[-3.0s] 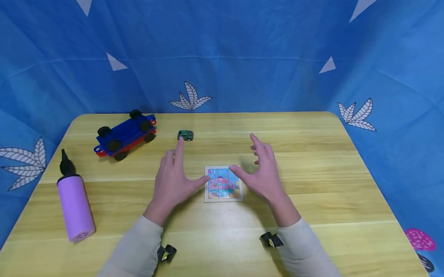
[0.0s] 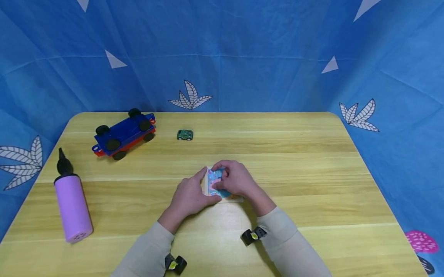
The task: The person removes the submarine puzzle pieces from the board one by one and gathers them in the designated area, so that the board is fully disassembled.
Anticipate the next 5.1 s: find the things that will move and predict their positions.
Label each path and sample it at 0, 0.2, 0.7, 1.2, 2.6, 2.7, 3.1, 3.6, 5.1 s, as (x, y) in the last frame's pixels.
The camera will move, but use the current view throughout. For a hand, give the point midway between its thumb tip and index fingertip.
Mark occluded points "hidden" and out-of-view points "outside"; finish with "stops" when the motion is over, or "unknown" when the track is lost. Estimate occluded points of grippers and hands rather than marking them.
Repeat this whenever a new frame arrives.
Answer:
right hand: (215, 178) (215, 178) (215, 178) (216, 178) (217, 176) (218, 177) (218, 177) (221, 173) (221, 169)

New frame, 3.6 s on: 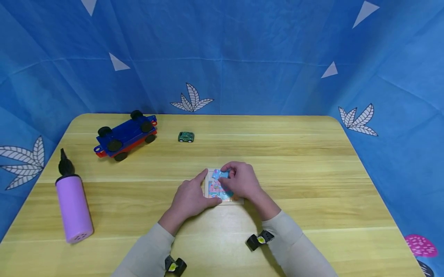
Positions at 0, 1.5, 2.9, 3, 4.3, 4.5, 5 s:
blue and pink corner puzzle piece: (217, 174) (218, 170) (248, 171) (250, 171) (254, 173) (254, 173) hidden
right hand: (222, 175) (222, 171) (252, 171) (254, 171) (258, 173) (257, 172) (241, 175)

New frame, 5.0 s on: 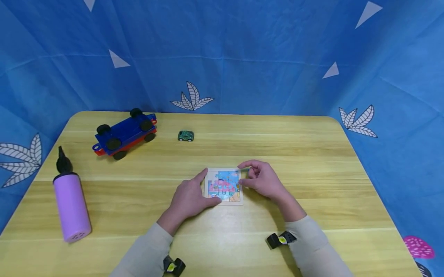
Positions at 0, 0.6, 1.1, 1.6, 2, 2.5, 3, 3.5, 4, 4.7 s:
right hand: (241, 175) (224, 177) (220, 181) (219, 181) (220, 181) (221, 179) (227, 178) stops

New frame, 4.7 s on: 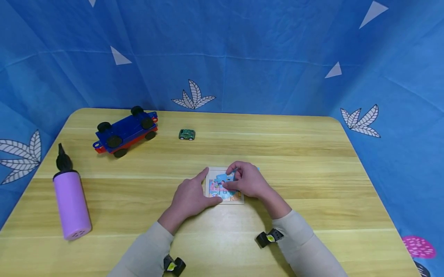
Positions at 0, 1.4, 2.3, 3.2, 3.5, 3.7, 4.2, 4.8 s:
light blue edge puzzle piece: (225, 178) (256, 177) (269, 171) stops
right hand: (227, 179) (260, 178) (274, 172) (273, 172) (273, 172) (273, 172) (272, 172) (256, 176)

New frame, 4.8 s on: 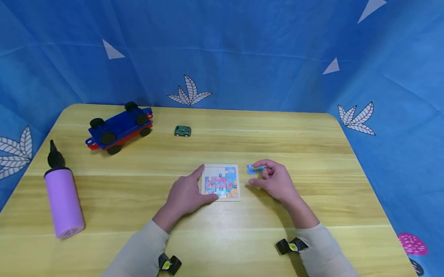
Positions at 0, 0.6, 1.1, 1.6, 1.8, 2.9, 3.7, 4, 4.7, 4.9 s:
blue corner puzzle piece with pink spot: (230, 172) (230, 172) (230, 172) (231, 175) (230, 174) (229, 174) (228, 176) (227, 177) (233, 181) (238, 182)
right hand: (253, 174) (232, 175) (227, 179) (227, 180) (227, 180) (229, 177) (230, 179) (230, 180) (235, 183) (240, 185)

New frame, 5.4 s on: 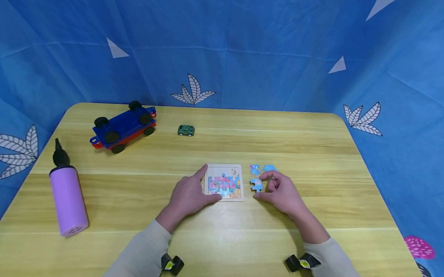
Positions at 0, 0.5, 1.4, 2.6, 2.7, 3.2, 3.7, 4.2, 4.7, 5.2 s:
blue corner puzzle piece with pink spot: (256, 185) (274, 182) (283, 171) stops
right hand: (258, 188) (276, 184) (284, 173) (285, 172) (285, 172) (282, 171) (268, 172) (248, 174) (228, 178) (220, 181)

